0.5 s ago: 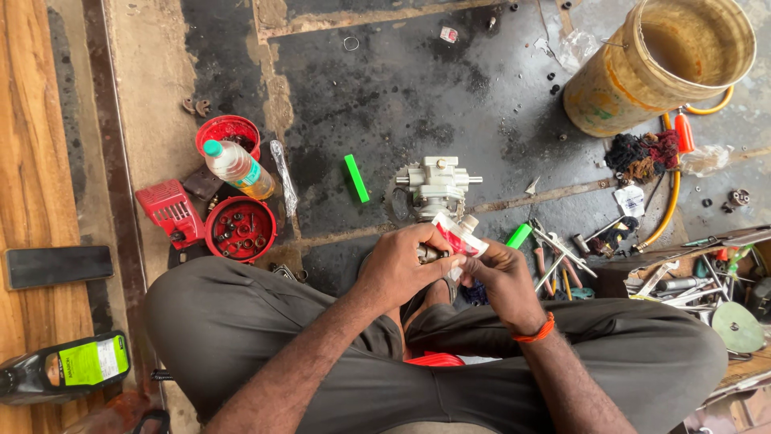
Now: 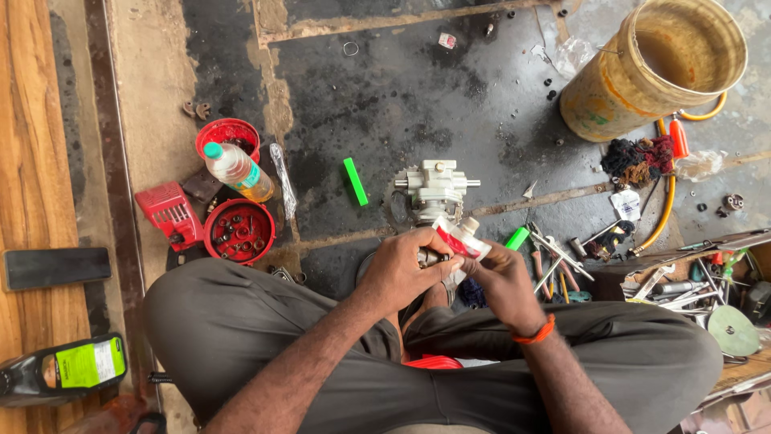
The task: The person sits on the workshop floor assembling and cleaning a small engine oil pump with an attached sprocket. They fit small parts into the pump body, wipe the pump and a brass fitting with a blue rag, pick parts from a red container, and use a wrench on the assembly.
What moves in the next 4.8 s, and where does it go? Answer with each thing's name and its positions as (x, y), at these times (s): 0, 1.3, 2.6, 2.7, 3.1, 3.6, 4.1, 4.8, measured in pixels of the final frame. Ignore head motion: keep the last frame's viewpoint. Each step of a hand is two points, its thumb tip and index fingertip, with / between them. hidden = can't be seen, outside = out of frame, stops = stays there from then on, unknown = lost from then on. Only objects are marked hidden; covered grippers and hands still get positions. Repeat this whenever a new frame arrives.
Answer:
red and white grease tube: (460, 240) (457, 283) (465, 241) (466, 241) (465, 250) (466, 248) (466, 247) (456, 252)
small cylindrical metal fitting: (429, 257) (427, 282) (429, 260) stops
small white tube cap: (471, 225) (480, 269) hidden hidden hidden hidden hidden hidden
left hand: (458, 265)/(445, 255) (444, 302)/(438, 286) (458, 272)/(447, 259) (460, 270)/(450, 257) (461, 268)/(448, 256) (464, 264)/(450, 252) (466, 262)/(451, 252) (452, 265)/(442, 252)
right hand: (460, 262)/(452, 249) (486, 269)/(474, 264) (463, 258)/(459, 252) (467, 258)/(463, 246) (465, 265)/(471, 245) (464, 261)/(469, 249) (467, 261)/(474, 248) (473, 270)/(475, 216)

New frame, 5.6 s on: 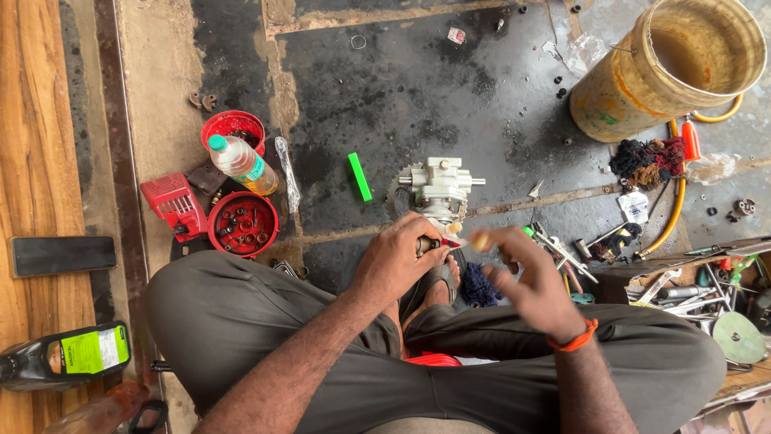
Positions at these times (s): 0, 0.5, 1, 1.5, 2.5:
red and white grease tube: (448, 239) (458, 253) (457, 258) (452, 263) hidden
small cylindrical metal fitting: (426, 245) (434, 256) (437, 264) hidden hidden
left hand: (446, 252)/(434, 243) (453, 266)/(443, 253) (455, 276)/(445, 261) (453, 279)/(443, 261) (447, 277)/(444, 262)
right hand: (487, 271)/(479, 240) (508, 242)/(507, 212) (492, 248)/(516, 201) (465, 270)/(476, 214) (466, 255)/(473, 214)

